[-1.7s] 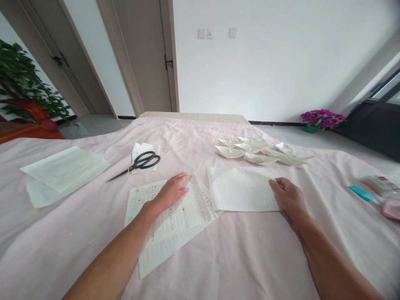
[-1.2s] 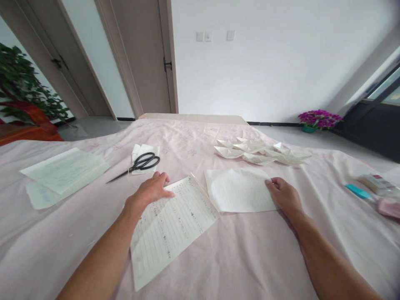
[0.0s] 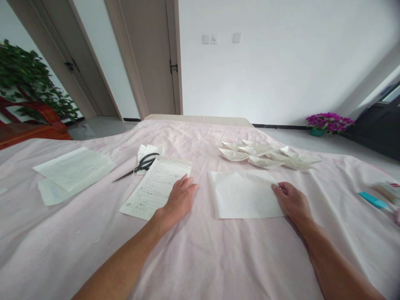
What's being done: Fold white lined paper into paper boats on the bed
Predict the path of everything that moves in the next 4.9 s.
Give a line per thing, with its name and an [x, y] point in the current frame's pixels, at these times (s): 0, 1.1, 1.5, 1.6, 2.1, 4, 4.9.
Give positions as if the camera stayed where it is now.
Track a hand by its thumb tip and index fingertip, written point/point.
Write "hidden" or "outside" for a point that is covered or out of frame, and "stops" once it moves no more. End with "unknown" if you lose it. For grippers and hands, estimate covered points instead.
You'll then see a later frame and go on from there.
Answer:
white sheet with dense handwriting: [248, 194] [237, 181] [252, 177] [245, 184] [238, 190] [214, 205] [218, 212]
left hand: [187, 193]/[199, 186] [201, 187]/[200, 185] [192, 182]/[185, 165] [196, 185]/[189, 165] [199, 188]/[193, 164] [196, 186]/[190, 166] [195, 200]/[208, 197]
right hand: [273, 186]/[275, 190] [268, 183]/[271, 180] [270, 191]/[276, 184] [265, 197]/[268, 191] [262, 203]/[261, 204] [243, 204]/[235, 199] [239, 209]/[231, 204]

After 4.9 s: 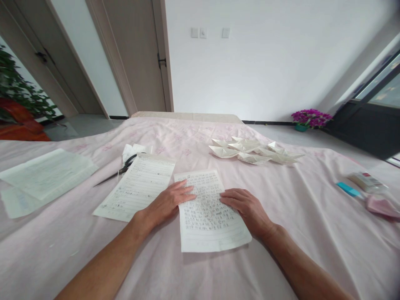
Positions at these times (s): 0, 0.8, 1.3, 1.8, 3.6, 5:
white sheet with dense handwriting: [208, 211] [207, 209] [207, 198] [205, 190] [207, 182] [200, 191]
left hand: [184, 200]/[197, 196] [187, 202]/[194, 199] [191, 203]/[197, 201] [190, 197]/[190, 199] [187, 187]/[179, 199] [180, 192]/[174, 200]
right hand: [228, 207]/[220, 202] [227, 211]/[220, 202] [228, 213]/[220, 202] [230, 204]/[224, 200] [229, 190]/[235, 202] [225, 187]/[222, 181]

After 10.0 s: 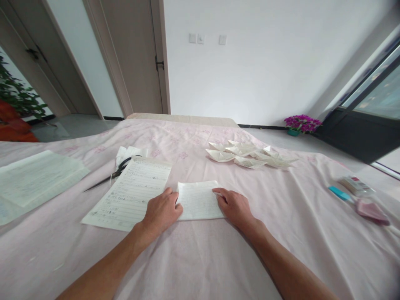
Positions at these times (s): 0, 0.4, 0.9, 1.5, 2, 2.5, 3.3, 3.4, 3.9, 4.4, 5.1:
left hand: [176, 203]/[174, 206] [176, 203]/[174, 206] [177, 203]/[174, 205] [176, 202]/[175, 196] [173, 198]/[176, 178] [176, 196]/[182, 190] [176, 192]/[181, 187] [176, 192]/[182, 187] [176, 190]/[182, 186] [181, 192]/[180, 192] [202, 206]/[195, 187]

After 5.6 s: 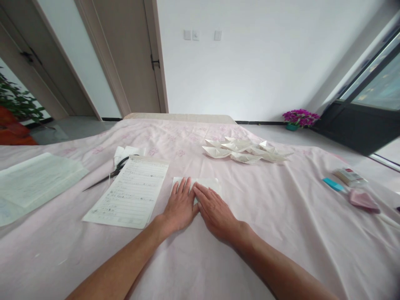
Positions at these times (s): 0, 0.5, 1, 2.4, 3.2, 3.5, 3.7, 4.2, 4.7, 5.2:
white sheet with dense handwriting: [195, 196] [195, 195] [193, 199] [196, 202] [196, 202] [196, 204] stops
left hand: [198, 203]/[197, 185] [183, 190]/[179, 176] [167, 180]/[174, 174] [180, 182]/[181, 185] [183, 182]/[184, 187] [183, 182]/[186, 186] [185, 183]/[188, 187] [185, 183]/[189, 186] [188, 186]/[188, 185] [187, 186]/[186, 182]
right hand: [202, 206]/[192, 190] [210, 194]/[209, 178] [211, 188]/[204, 186] [205, 188]/[206, 190] [203, 189]/[200, 186] [202, 189]/[201, 193] [202, 188]/[201, 192] [201, 189]/[203, 195] stops

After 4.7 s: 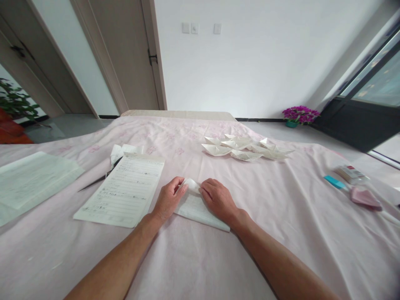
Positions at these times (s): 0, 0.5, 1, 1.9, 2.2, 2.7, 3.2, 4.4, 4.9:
left hand: [187, 185]/[187, 184] [186, 186]/[185, 181] [186, 186]/[187, 187] [184, 182]/[185, 189] [185, 183]/[183, 192] [187, 186]/[181, 194] stops

